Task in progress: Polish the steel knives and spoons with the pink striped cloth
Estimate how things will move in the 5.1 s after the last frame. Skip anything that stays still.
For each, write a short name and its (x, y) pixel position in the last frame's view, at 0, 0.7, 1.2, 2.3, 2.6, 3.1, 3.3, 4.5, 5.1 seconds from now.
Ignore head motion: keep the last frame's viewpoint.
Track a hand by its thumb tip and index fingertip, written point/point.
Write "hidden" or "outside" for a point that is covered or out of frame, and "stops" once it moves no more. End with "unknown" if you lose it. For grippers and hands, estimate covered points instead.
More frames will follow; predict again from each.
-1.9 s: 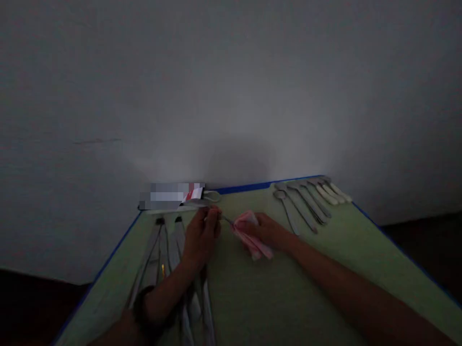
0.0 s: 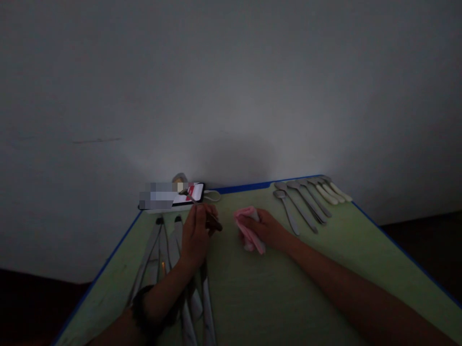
pink striped cloth: (248, 229) (250, 211) (248, 216) (251, 207) (250, 211) (250, 211) (250, 214) (251, 215) (253, 210)
small steel spoon: (196, 204) (234, 209) (222, 204) (244, 219) (243, 222) (242, 223) (241, 225) (241, 227) (244, 228)
left hand: (205, 207)/(211, 215) (233, 225)/(237, 231) (226, 218)/(231, 221) (240, 231)/(247, 230) (240, 234)/(246, 235) (239, 232)/(246, 238) (240, 234)/(245, 240) (241, 237)/(241, 240) (240, 235)/(240, 248)
right hand: (241, 219)/(240, 228) (258, 196)/(251, 197) (252, 202)/(248, 200) (260, 193)/(250, 193) (253, 204)/(249, 203) (253, 205)/(247, 207) (249, 209)/(247, 208) (248, 209)/(249, 206) (261, 195)/(250, 202)

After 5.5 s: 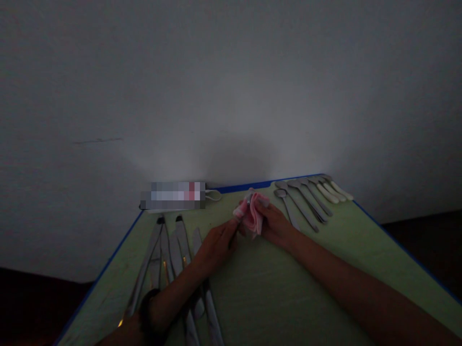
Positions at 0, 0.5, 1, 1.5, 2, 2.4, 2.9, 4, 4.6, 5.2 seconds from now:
pink striped cloth: (250, 212) (251, 205) (254, 206) (258, 203) (251, 215) (249, 217) (254, 213) (259, 215) stops
small steel spoon: (240, 218) (241, 212) (243, 220) (246, 219) (238, 211) (249, 212) (264, 214) (288, 210) (282, 205) (279, 201)
left hand: (237, 224)/(239, 240) (238, 221)/(237, 233) (239, 231)/(240, 233) (241, 231)/(242, 234) (234, 223)/(234, 233) (243, 226)/(240, 244) (252, 230)/(254, 240) (255, 248)/(264, 227) stops
right hand: (255, 203)/(247, 206) (261, 194)/(248, 194) (254, 202)/(253, 196) (265, 197)/(257, 190) (251, 207)/(262, 188) (256, 212)/(246, 211) (266, 204)/(263, 209) (282, 201)/(283, 202) (286, 208)/(286, 208) (276, 202)/(282, 197)

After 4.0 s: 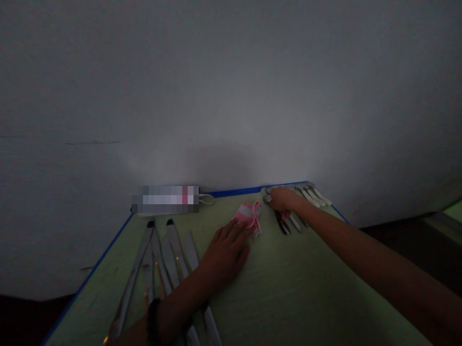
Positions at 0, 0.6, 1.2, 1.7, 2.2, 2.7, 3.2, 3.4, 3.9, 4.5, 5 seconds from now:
small steel spoon: (276, 213) (271, 209) (269, 205) (269, 202) (271, 210) stops
long steel spoon: (296, 224) hidden hidden hidden (281, 202) (282, 203) (288, 208) (291, 209) (302, 203) stops
left hand: (246, 248)/(255, 229) (246, 247)/(254, 228) (245, 247)/(253, 229) (236, 241)/(243, 218) (236, 241)/(242, 222) stops
right hand: (271, 206)/(272, 206) (275, 212)/(274, 212) (266, 206)/(271, 201) (270, 203)/(271, 194) (283, 205)/(287, 206) (284, 200)/(282, 202) (285, 201)/(285, 204) (287, 201)/(287, 204) (304, 195)/(305, 197) (302, 196)/(304, 197) (300, 195)/(302, 196)

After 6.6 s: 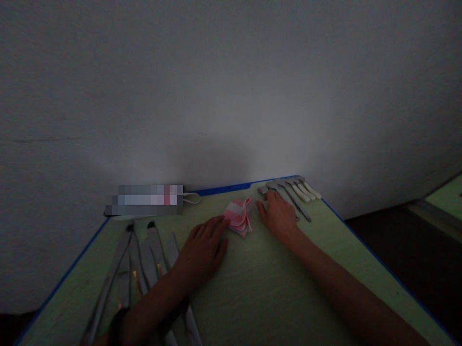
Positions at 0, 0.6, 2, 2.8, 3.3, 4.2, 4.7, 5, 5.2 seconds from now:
pink striped cloth: (238, 216) (230, 217) (232, 216) (230, 216) (230, 216) (231, 208) (234, 208) (238, 198) (241, 198)
small steel spoon: (266, 198) (269, 207) stops
steel table knife: (173, 254) (173, 254) (191, 276) (186, 270) (188, 271) (186, 271) (189, 255) (205, 243) (209, 242)
left hand: (223, 241)/(230, 222) (179, 229)/(172, 215) (190, 244)/(184, 232) (191, 241)/(193, 219) (194, 232)/(185, 225) (192, 237)/(183, 234) (195, 239)/(194, 241) (209, 228)/(208, 230) (211, 229)/(215, 227)
right hand: (258, 201)/(265, 198) (239, 215)/(238, 203) (238, 216)/(241, 197) (237, 212)/(239, 206) (237, 212)/(239, 206) (239, 209)/(243, 201) (241, 206)/(245, 196) (246, 199)/(247, 195) (247, 198)/(244, 194)

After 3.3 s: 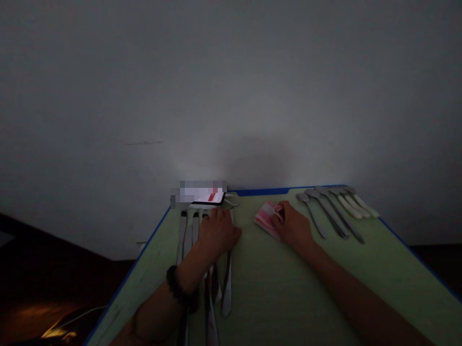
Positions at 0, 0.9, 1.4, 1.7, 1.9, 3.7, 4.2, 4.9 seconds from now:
pink striped cloth: (268, 218) (269, 210) (273, 211) (278, 202) (281, 202) hidden (262, 209) (265, 209)
steel table knife: (230, 262) (229, 262) (231, 248) (245, 241) (249, 241) (259, 225) (257, 234) (263, 222)
left hand: (236, 228)/(228, 220) (235, 233)/(226, 228) (237, 234)/(235, 236) (249, 226)/(248, 229) (252, 228)/(255, 226) (259, 230)/(260, 231) (262, 233)/(260, 244) (262, 239)/(264, 237)
right hand: (276, 216)/(277, 210) (279, 213)/(282, 206) (281, 211)/(285, 201) (287, 205)/(287, 200) (287, 203)/(284, 199) unknown

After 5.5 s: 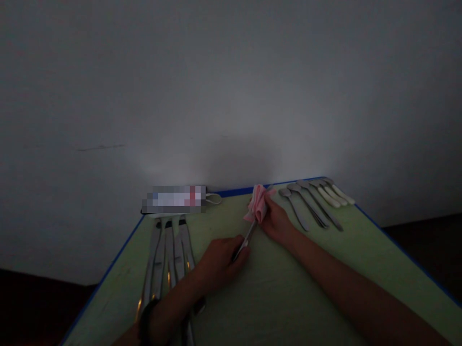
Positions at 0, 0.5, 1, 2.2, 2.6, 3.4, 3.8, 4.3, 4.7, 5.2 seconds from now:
pink striped cloth: (258, 204) (253, 206) (250, 209) (247, 212) (249, 210) (251, 200) (248, 200) (245, 202) (242, 214) (243, 216)
steel table knife: (250, 231) (249, 226) (247, 227) (246, 221) (247, 222) (238, 215) (243, 218) (245, 220) (244, 225) (248, 220)
left hand: (247, 249)/(241, 259) (246, 246)/(242, 257) (245, 245)/(243, 254) (242, 238)/(242, 245) (243, 239)/(243, 245) (235, 227)/(236, 241) (242, 236)/(239, 249) (244, 242)/(241, 249) (247, 245)/(243, 253) (192, 220)/(179, 203)
right hand: (263, 195)/(257, 195) (258, 196)/(251, 202) (255, 199)/(251, 207) (251, 205)/(246, 207) (256, 198)/(250, 203) (261, 198)/(260, 194) (257, 199)/(255, 195) (261, 195)/(254, 196) (252, 206)/(248, 204) (251, 206)/(250, 205)

